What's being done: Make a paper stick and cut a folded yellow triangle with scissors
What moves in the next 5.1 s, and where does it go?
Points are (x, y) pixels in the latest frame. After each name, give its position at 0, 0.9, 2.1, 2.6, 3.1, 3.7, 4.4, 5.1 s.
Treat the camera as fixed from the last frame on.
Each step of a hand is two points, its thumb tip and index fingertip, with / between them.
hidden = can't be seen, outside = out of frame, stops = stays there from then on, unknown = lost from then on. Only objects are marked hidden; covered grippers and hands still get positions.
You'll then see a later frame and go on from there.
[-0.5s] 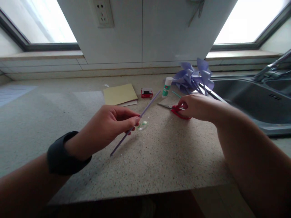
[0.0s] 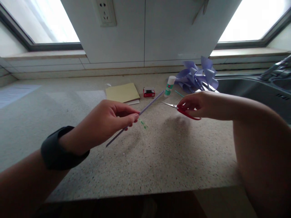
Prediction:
purple paper stick: (135, 119) (138, 112) (141, 117) (136, 111) (141, 118) (141, 119) (143, 117) (144, 116)
red-handled scissors: (181, 109) (167, 114) (164, 117) (172, 111) (177, 105) (173, 106) (175, 105) (177, 104)
clear tape roll: (143, 125) (140, 121) (145, 126) (149, 116) hidden hidden (154, 129) (154, 129)
left hand: (139, 118)/(140, 117) (138, 114)/(142, 113) (142, 120)/(146, 119) (137, 114)/(138, 113) (141, 113)/(142, 115) (142, 116)/(143, 117) (146, 119)/(145, 119) (148, 122)/(145, 118)
right hand: (186, 114)/(180, 111) (167, 124)/(166, 113) (168, 122)/(162, 116) (170, 120)/(170, 110) (174, 110)/(174, 102) (172, 110)/(172, 103) (146, 115)/(148, 119) (142, 119)/(146, 118)

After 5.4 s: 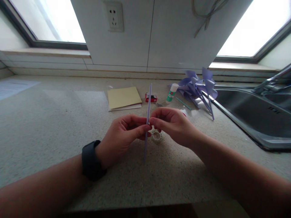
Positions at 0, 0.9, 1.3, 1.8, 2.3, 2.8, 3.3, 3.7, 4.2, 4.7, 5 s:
purple paper stick: (148, 123) (153, 121) (155, 118) (159, 114) (160, 115) (162, 115) (149, 115) (142, 115) (135, 115) stops
left hand: (152, 127)/(150, 123) (155, 130)/(157, 126) (154, 128)/(156, 129) (155, 131)/(153, 126) (154, 134)/(156, 135) (157, 134)/(160, 138) (141, 122)/(142, 121) (128, 116)/(129, 115) (102, 99)/(106, 97) (118, 108)/(117, 100) (117, 105)/(118, 104)
right hand: (146, 123)/(150, 124) (152, 120)/(153, 120) (153, 119)/(154, 120) (154, 115)/(157, 118) (156, 118)/(155, 120) (158, 120)/(157, 122) (175, 105)/(174, 104) (159, 115)/(157, 115) (167, 106)/(167, 108) (172, 108)/(172, 111) (172, 107)/(173, 110)

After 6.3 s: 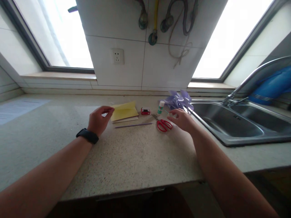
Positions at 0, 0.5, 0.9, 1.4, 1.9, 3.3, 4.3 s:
clear tape roll: (162, 129) (170, 120) stops
yellow paper sheet: (125, 111) (136, 109) (147, 116) (149, 124) (143, 132) (148, 143) (149, 144)
left hand: (114, 110)/(113, 110) (123, 113)/(122, 112) (134, 126)/(133, 124) (128, 116)/(134, 117) (137, 124)/(139, 121) (145, 135)/(147, 141) (145, 135)/(145, 145)
right hand: (167, 117)/(168, 113) (167, 113)/(166, 109) (160, 116)/(159, 115) (164, 125)/(161, 123) (158, 131)/(156, 130) (145, 130)/(148, 134) (146, 130)/(147, 135)

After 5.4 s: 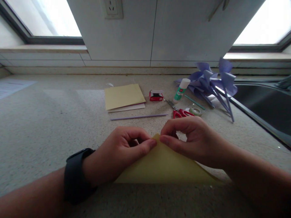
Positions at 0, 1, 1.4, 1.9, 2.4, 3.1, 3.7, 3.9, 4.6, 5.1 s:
yellow paper sheet: (162, 164) (161, 163) (161, 163) (162, 163) (161, 163) (160, 164) (161, 165) (161, 164) (146, 130) (151, 131)
left hand: (157, 142)/(153, 152) (156, 139)/(152, 136) (152, 141)/(154, 137) (153, 141)/(155, 137) (152, 142)/(156, 137) (153, 141)/(153, 136) (155, 142)/(154, 148) (155, 143)/(154, 148) (133, 112)/(132, 120) (138, 116)/(135, 126)
right hand: (159, 139)/(163, 147) (159, 136)/(161, 144) (159, 136)/(160, 145) (158, 137)/(161, 146) (158, 136)/(163, 145) (158, 137)/(163, 146) (158, 139)/(161, 147) (157, 139)/(162, 148) (195, 88)/(171, 104) (154, 133)/(150, 118)

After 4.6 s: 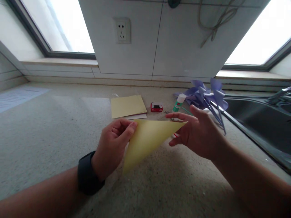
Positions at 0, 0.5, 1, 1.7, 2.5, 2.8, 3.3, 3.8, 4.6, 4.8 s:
yellow paper sheet: (148, 139) (152, 140) (158, 142) (160, 144) stops
left hand: (138, 123)/(136, 130) (141, 127)/(139, 135) (146, 132)/(143, 139) (150, 137)/(146, 144) (150, 136)/(149, 142) stops
right hand: (187, 107)/(168, 117) (154, 142)/(151, 129) (158, 134)/(162, 125) (159, 137)/(163, 129) stops

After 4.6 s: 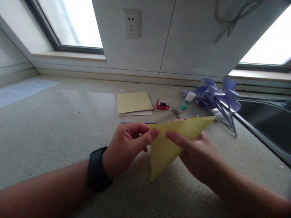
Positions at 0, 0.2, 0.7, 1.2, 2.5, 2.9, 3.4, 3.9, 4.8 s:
yellow paper sheet: (168, 142) (168, 142) (170, 143) (171, 144) (169, 134) (171, 138) (172, 139) (173, 139) (174, 144)
left hand: (159, 132)/(157, 137) (158, 132)/(156, 138) (163, 137)/(157, 145) (164, 141)/(163, 151) (159, 133)/(151, 151) (159, 136)/(156, 151) (159, 136)/(155, 154) (158, 137)/(156, 155) (158, 141)/(153, 159)
right hand: (168, 132)/(170, 125) (168, 133)/(170, 125) (169, 132)/(169, 126) (170, 133)/(172, 127) (180, 121)/(175, 120) (186, 118)/(184, 119) (187, 118)/(184, 117) (187, 119)/(185, 118) (192, 122)/(190, 123)

